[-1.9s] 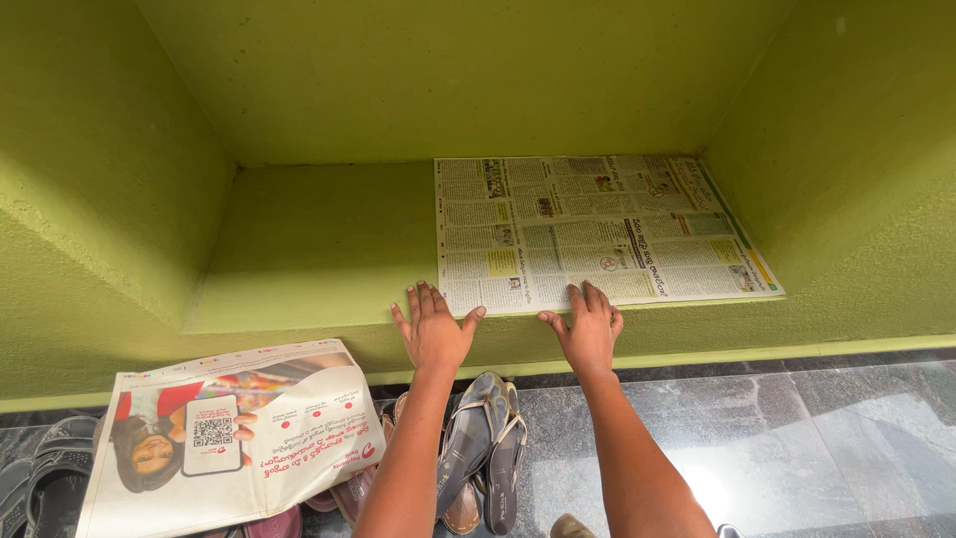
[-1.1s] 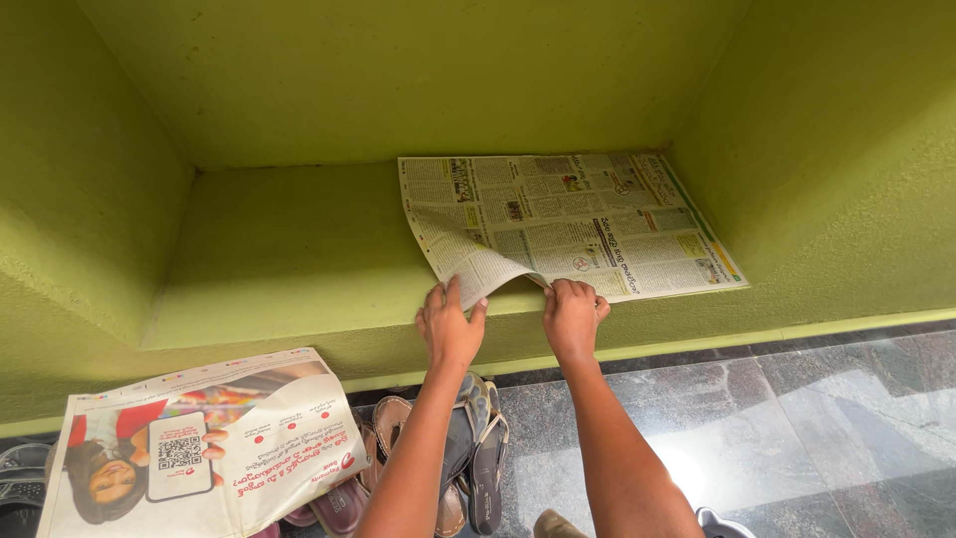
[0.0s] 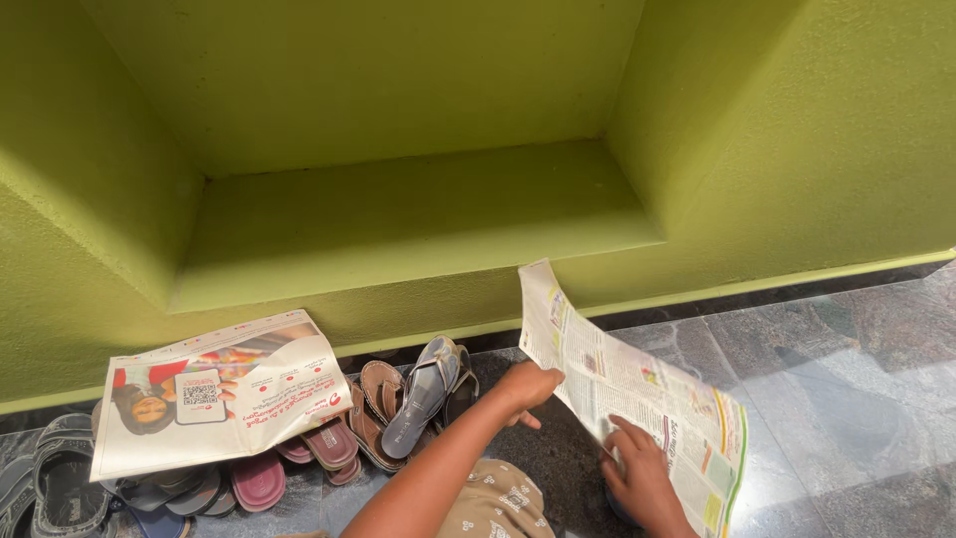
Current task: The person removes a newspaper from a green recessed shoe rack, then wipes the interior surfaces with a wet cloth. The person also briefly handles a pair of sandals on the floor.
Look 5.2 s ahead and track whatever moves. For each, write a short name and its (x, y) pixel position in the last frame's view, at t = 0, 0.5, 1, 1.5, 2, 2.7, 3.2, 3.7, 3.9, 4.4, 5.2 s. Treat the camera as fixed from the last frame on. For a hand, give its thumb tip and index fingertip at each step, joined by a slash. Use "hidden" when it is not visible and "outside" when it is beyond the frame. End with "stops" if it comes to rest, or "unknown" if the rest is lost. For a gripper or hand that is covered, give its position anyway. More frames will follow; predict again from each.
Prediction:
newspaper sheet with text columns: (635, 392) (559, 340) (625, 354) (593, 360) (469, 306) (112, 353) (130, 402) (157, 397) (165, 406) (216, 370) (270, 427)
left hand: (561, 375)/(552, 370) (544, 362)/(561, 362) (530, 341)/(535, 339) (500, 350)/(510, 353) (411, 310)/(413, 306) outside outside outside (4, 520)/(8, 508) (172, 487)/(183, 461) (184, 456)/(147, 431)
right hand: (606, 463)/(607, 445) (658, 417)/(673, 361) (719, 357)/(721, 353) (664, 377)/(664, 387) (547, 437)/(531, 408) (259, 466)/(257, 449) (186, 509)/(174, 461) (147, 464)/(159, 405) (174, 455)/(188, 407) (189, 432)/(206, 416) (299, 347)/(314, 322)

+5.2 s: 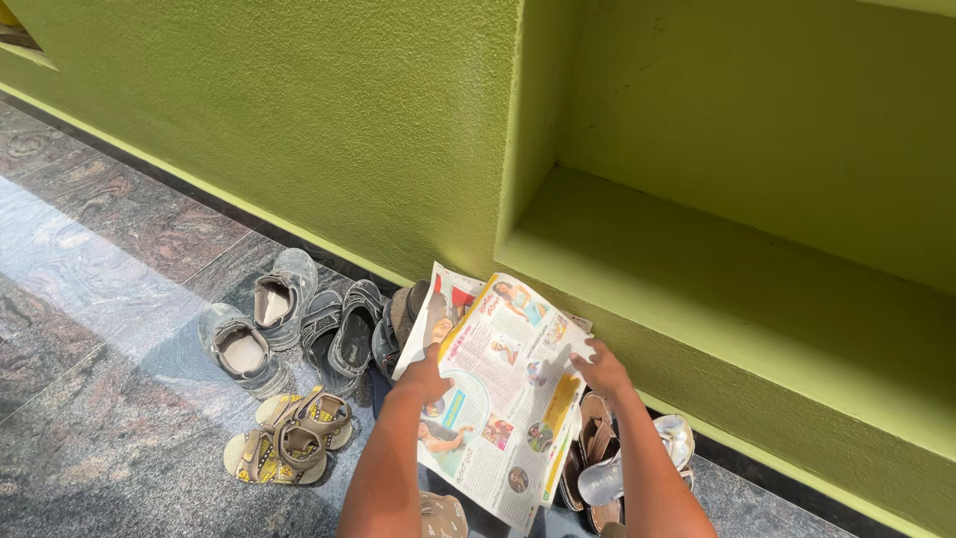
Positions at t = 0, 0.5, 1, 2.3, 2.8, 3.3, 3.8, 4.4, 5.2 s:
newspaper sheet with text columns: (496, 396) (529, 426) (535, 412) (470, 381) (473, 449) (443, 402) stops
newspaper with QR code advertisement: (441, 314) (441, 314) (441, 314) (441, 314) (588, 412) (555, 412) stops
pale blue plastic mug: outside outside outside outside outside outside outside (739, 490) (742, 486)
dark patterned cloth: outside outside outside outside outside outside outside (743, 485) (731, 492)
left hand: (450, 381)/(434, 342) (471, 373)/(455, 366) (493, 369)/(503, 354) (449, 386)/(423, 348) (466, 378)/(449, 339) (793, 533)/(809, 501) outside (747, 499)/(739, 476) (733, 456)/(715, 458)
right hand: (568, 353)/(586, 337) (519, 383)/(526, 359) (504, 370)/(504, 348) (479, 404)/(483, 360) (483, 380)/(490, 339) outside outside (766, 525)/(793, 525) (735, 487)/(741, 479)

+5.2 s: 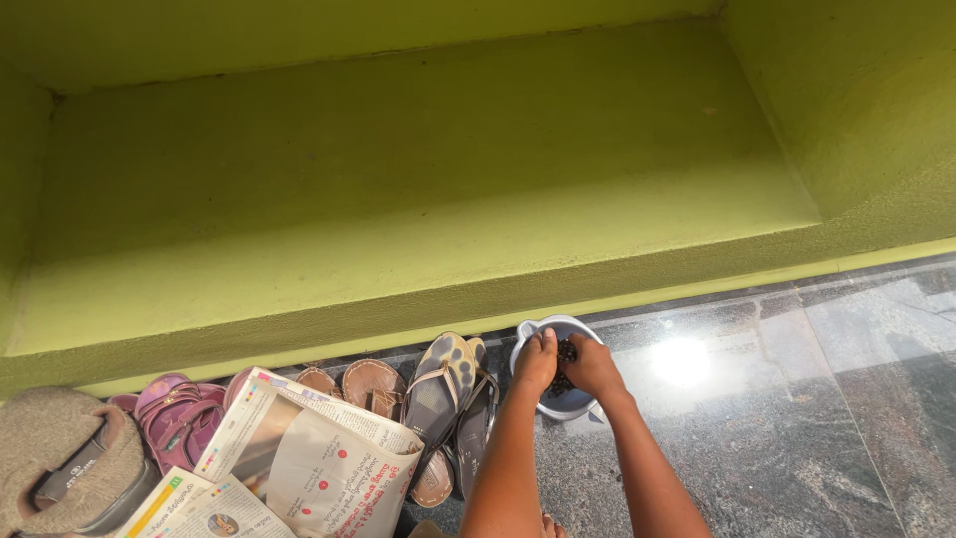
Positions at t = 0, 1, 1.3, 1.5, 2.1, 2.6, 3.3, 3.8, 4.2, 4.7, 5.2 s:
dark patterned cloth: (563, 363) (557, 357) (558, 357) (559, 356) (592, 386) hidden hidden (619, 381) (539, 474) (218, 282) (252, 168)
left hand: (548, 328)/(541, 329) (542, 338)/(561, 343) (545, 339)/(564, 346) (552, 338)/(555, 344) (573, 387)/(590, 335) (581, 380)/(583, 373) (577, 407)/(575, 401) (609, 371)/(606, 325) (518, 350)/(519, 319) (203, 220)/(212, 201) (175, 156)/(197, 155)
right hand: (562, 360)/(566, 342) (557, 342)/(565, 349) (565, 335)/(568, 349) (572, 335)/(572, 347) (596, 339)/(587, 358) (588, 342)/(591, 356) (571, 357)/(584, 368) (629, 327)/(616, 327) (666, 276)/(641, 287) (325, 206)/(355, 227) (403, 110)/(386, 125)

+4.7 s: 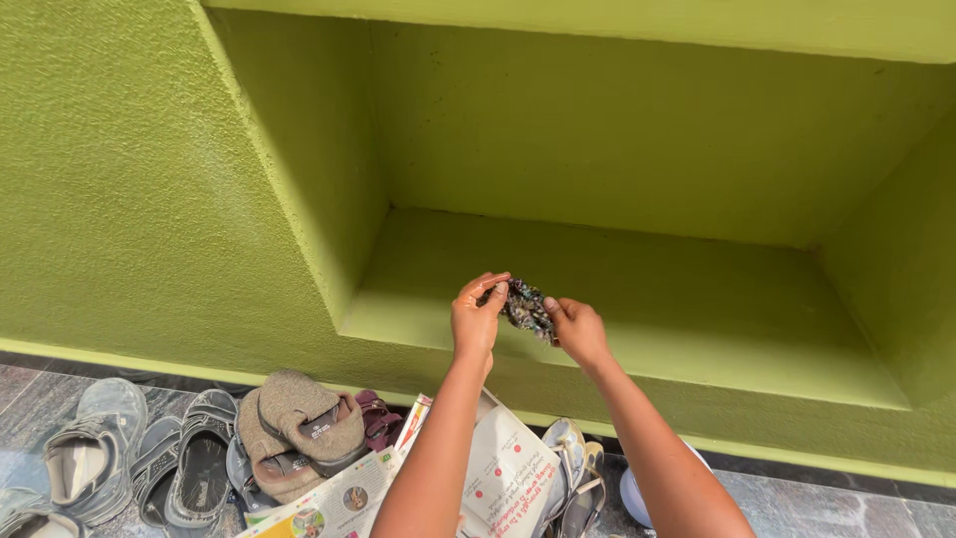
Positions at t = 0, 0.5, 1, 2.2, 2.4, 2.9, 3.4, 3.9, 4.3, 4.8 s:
dark patterned cloth: (526, 309) (532, 276) (549, 287) (493, 286) (499, 292) (477, 293) (561, 324) (401, 274) (461, 252) (518, 233)
left hand: (506, 284)/(509, 276) (472, 253)/(479, 256) (471, 267)/(472, 260) (483, 316)/(473, 290) (472, 312)/(459, 289) (458, 311)/(446, 293) (486, 313)/(479, 290) (388, 297)/(367, 266) (434, 274)/(416, 254) (481, 277)/(486, 270)
right hand: (548, 298)/(551, 317) (591, 262)/(575, 268) (597, 251)/(605, 232) (520, 301)/(528, 278) (478, 306)/(496, 281) (491, 327)/(488, 300) (517, 327)/(533, 302) (388, 299)/(380, 270) (469, 248)/(471, 241) (500, 250)/(518, 230)

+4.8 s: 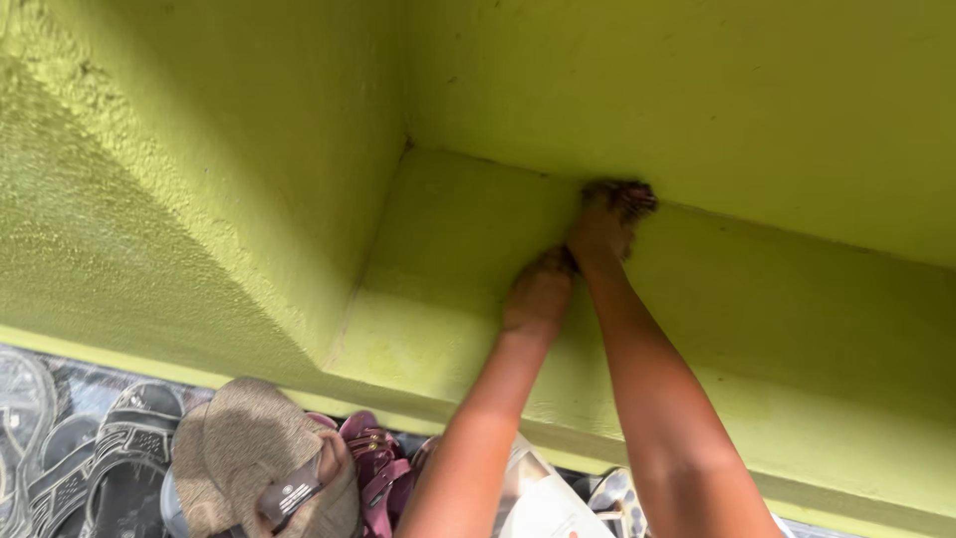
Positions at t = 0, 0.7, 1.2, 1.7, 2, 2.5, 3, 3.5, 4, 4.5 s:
dark patterned cloth: (609, 212) (420, 189) (429, 236) (389, 308) (366, 385) (406, 287) (424, 318) (401, 342) (392, 294) (556, 357)
left hand: (552, 277)/(558, 265) (412, 270)/(412, 231) (439, 328)/(442, 319) (458, 438)/(444, 395) (451, 460)/(450, 439) (363, 400)/(364, 355) (432, 445)/(429, 421) (443, 423)/(437, 408) (436, 368)/(406, 324) (595, 459)/(572, 413)
right hand: (573, 227)/(603, 201) (421, 166)/(425, 121) (432, 215)/(418, 192) (413, 332)/(382, 308) (405, 376)/(359, 375) (377, 294)/(382, 248) (404, 344)/(382, 315) (419, 314)/(405, 287) (417, 302)/(419, 267) (585, 371)/(588, 335)

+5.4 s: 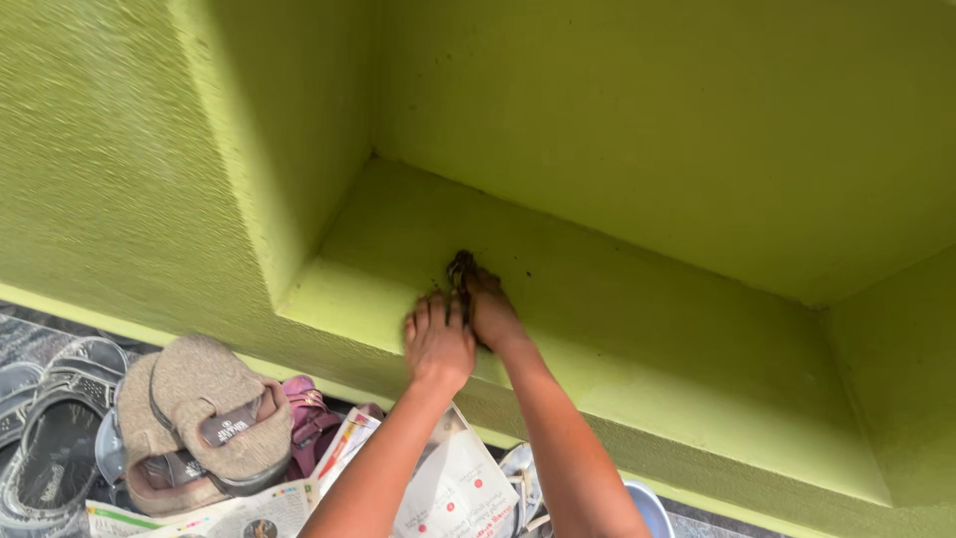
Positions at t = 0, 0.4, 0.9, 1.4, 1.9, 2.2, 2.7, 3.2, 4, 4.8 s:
dark patterned cloth: (462, 281) (656, 317) (612, 365) (641, 379) (795, 439) (686, 407) (601, 370) (689, 258) (555, 265) (613, 239)
left hand: (471, 335)/(458, 301) (663, 389)/(649, 347) (602, 457)/(600, 415) (626, 465)/(631, 419) (707, 491)/(736, 456) (655, 456)/(663, 423) (549, 365)/(555, 350) (643, 343)/(618, 324) (554, 272)/(549, 239) (599, 252)/(601, 240)
right hand: (475, 295)/(472, 273) (663, 330)/(661, 303) (610, 402)/(613, 363) (655, 412)/(646, 380) (784, 444)/(803, 440) (664, 424)/(668, 428) (664, 322)/(657, 312) (784, 234)/(798, 224) (558, 267)/(559, 244) (614, 242)/(609, 232)

